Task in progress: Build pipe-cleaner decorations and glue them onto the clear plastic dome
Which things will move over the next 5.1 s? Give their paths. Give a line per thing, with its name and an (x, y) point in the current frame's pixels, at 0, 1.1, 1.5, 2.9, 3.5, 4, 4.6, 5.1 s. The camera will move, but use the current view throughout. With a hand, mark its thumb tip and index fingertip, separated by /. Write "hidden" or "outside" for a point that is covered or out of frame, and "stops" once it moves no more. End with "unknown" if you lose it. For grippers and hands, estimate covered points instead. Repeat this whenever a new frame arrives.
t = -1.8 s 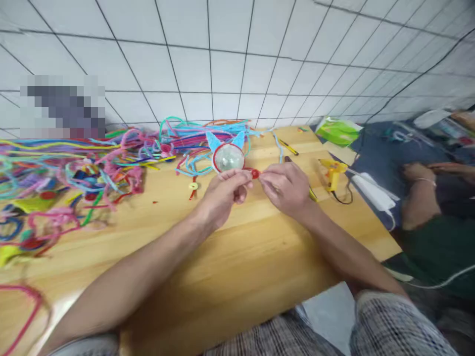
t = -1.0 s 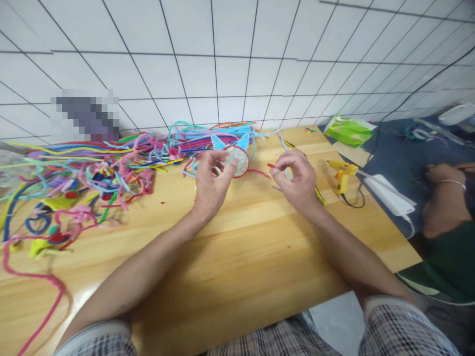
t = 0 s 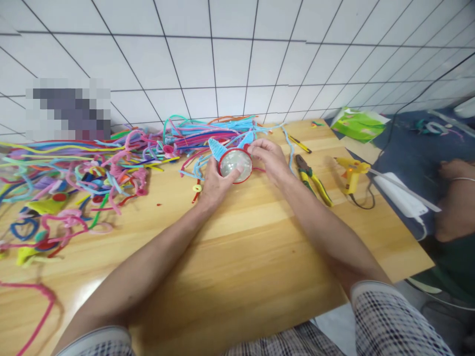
right hand: (248, 149)/(250, 151) (247, 149)/(252, 151) (245, 146)/(254, 144) (244, 146)/(250, 136) (247, 143)/(249, 139) (245, 145)/(252, 135) (249, 139)/(252, 149) (245, 142)/(250, 152)

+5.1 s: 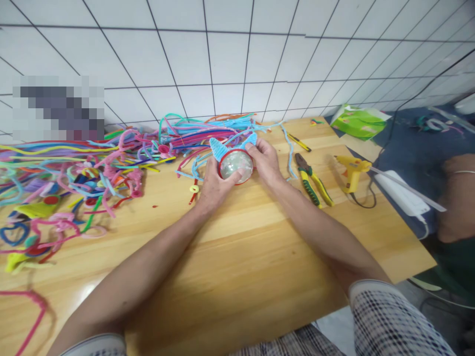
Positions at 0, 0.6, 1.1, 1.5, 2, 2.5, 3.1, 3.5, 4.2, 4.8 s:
left hand: (240, 170)/(227, 159) (240, 169)/(229, 158) (240, 170)/(229, 157) (242, 170)/(230, 158) (240, 175)/(229, 163) (219, 164)/(214, 164) (217, 165)/(212, 159) (217, 167)/(213, 163) (252, 211)/(235, 220) (248, 208)/(237, 215)
right hand: (243, 141)/(248, 151) (250, 139)/(250, 148) (251, 141)/(250, 148) (248, 145)/(250, 152) (239, 167)/(241, 155) (236, 173)/(242, 155) (249, 166)/(250, 153) (297, 143)/(302, 156) (263, 197)/(264, 199) (255, 210)/(262, 215)

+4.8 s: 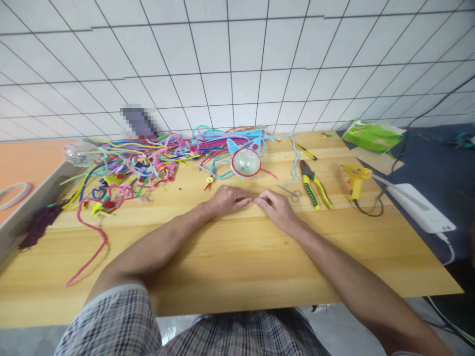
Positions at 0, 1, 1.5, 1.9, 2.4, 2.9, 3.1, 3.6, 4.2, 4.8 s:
left hand: (249, 200)/(240, 207) (256, 201)/(250, 201) (256, 193)/(254, 193) (254, 184)/(251, 183) (216, 150)/(214, 157) (167, 172)/(162, 172) (166, 174)/(164, 173) (157, 143)/(157, 146) (156, 158)/(157, 157) (170, 161)/(168, 160)
right hand: (253, 200)/(259, 206) (259, 200)/(262, 203) (261, 197)/(265, 199) (259, 199)/(264, 199) (258, 200)/(263, 201) (259, 200)/(262, 203) (258, 200)/(261, 203) (256, 201)/(260, 205) (243, 203)/(247, 207) (169, 173)/(174, 164)

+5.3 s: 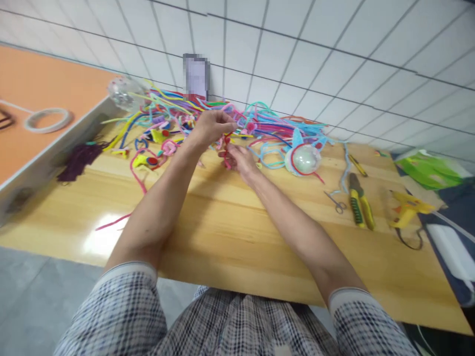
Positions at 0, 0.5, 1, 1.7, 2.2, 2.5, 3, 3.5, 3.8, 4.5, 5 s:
short red pipe cleaner: (225, 146) (239, 147) (256, 147) (252, 153) (247, 159) (238, 164) (251, 153) (287, 187) (290, 200) (294, 207) (296, 208)
short pink pipe cleaner: (229, 163) (239, 171) (252, 180) (263, 182) (258, 184) (266, 175) (281, 158) (318, 178) (319, 186) (314, 190) (315, 187)
left hand: (236, 130)/(230, 127) (242, 156)/(237, 154) (256, 161)/(244, 159) (260, 154)/(247, 155) (243, 141)/(237, 146) (256, 164)/(251, 164) (266, 149)/(256, 152) (296, 187)/(284, 186) (302, 204)/(290, 195) (299, 201)/(284, 206) (293, 205)/(284, 210)
right hand: (218, 143)/(220, 150) (232, 152)/(232, 156) (241, 156)/(240, 165) (254, 158)/(248, 168) (254, 163)/(249, 173) (252, 166)/(251, 176) (269, 172)/(266, 170) (307, 176)/(296, 175) (310, 185)/(298, 185) (307, 191)/(302, 202) (311, 188)/(303, 202)

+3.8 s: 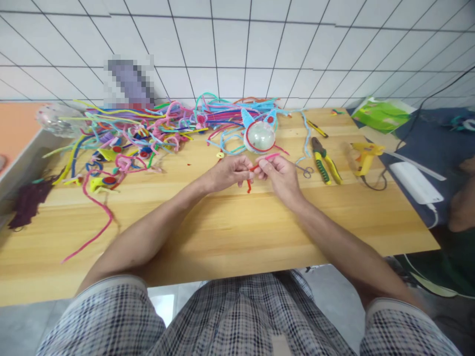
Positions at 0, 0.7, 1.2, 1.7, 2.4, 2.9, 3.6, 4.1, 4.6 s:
short red pipe cleaner: (249, 179) (257, 185) (259, 184) (263, 178) (252, 185) (257, 183) (259, 180) (260, 180) (254, 182)
short pink pipe cleaner: (271, 157) (270, 163) (271, 159) (279, 156) (265, 172) (273, 164) (278, 158) (278, 158) (274, 167)
left hand: (259, 179)/(250, 174) (259, 178)/(251, 186) (254, 183)/(249, 190) (254, 172)/(239, 181) (249, 180)/(243, 184) (262, 180)/(253, 181) (259, 179)/(253, 185) (260, 177)/(253, 182) (251, 180)/(249, 180)
right hand: (258, 158)/(256, 162) (261, 165)/(266, 178) (263, 162)/(267, 177) (268, 160)/(275, 175) (260, 171)/(267, 182) (263, 165)/(272, 177) (267, 162)/(273, 177) (268, 162)/(275, 176) (268, 167)/(272, 179)

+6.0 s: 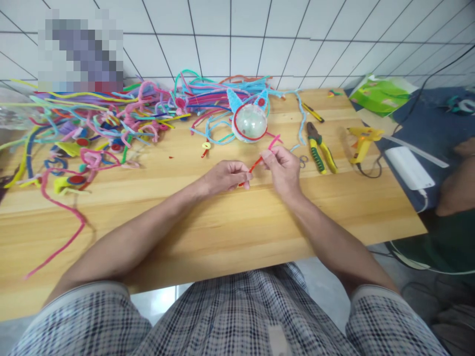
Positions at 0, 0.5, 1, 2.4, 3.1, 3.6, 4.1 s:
short red pipe cleaner: (252, 169) (257, 160) (227, 194) (241, 188) (254, 149) (258, 156) (252, 154)
short pink pipe cleaner: (274, 143) (281, 134) (241, 161) (241, 162) (234, 151) (244, 175) (244, 179)
left hand: (258, 178)/(247, 183) (252, 171)/(243, 180) (248, 163)/(239, 173) (247, 150)/(239, 167) (251, 160)/(242, 173) (252, 181)/(253, 186) (249, 182)/(244, 184)
right hand: (262, 146)/(263, 162) (271, 139)/(266, 150) (240, 175)/(240, 183) (238, 172)/(243, 175) (254, 160)/(252, 164) (260, 149)/(261, 162) (250, 158)/(248, 168)

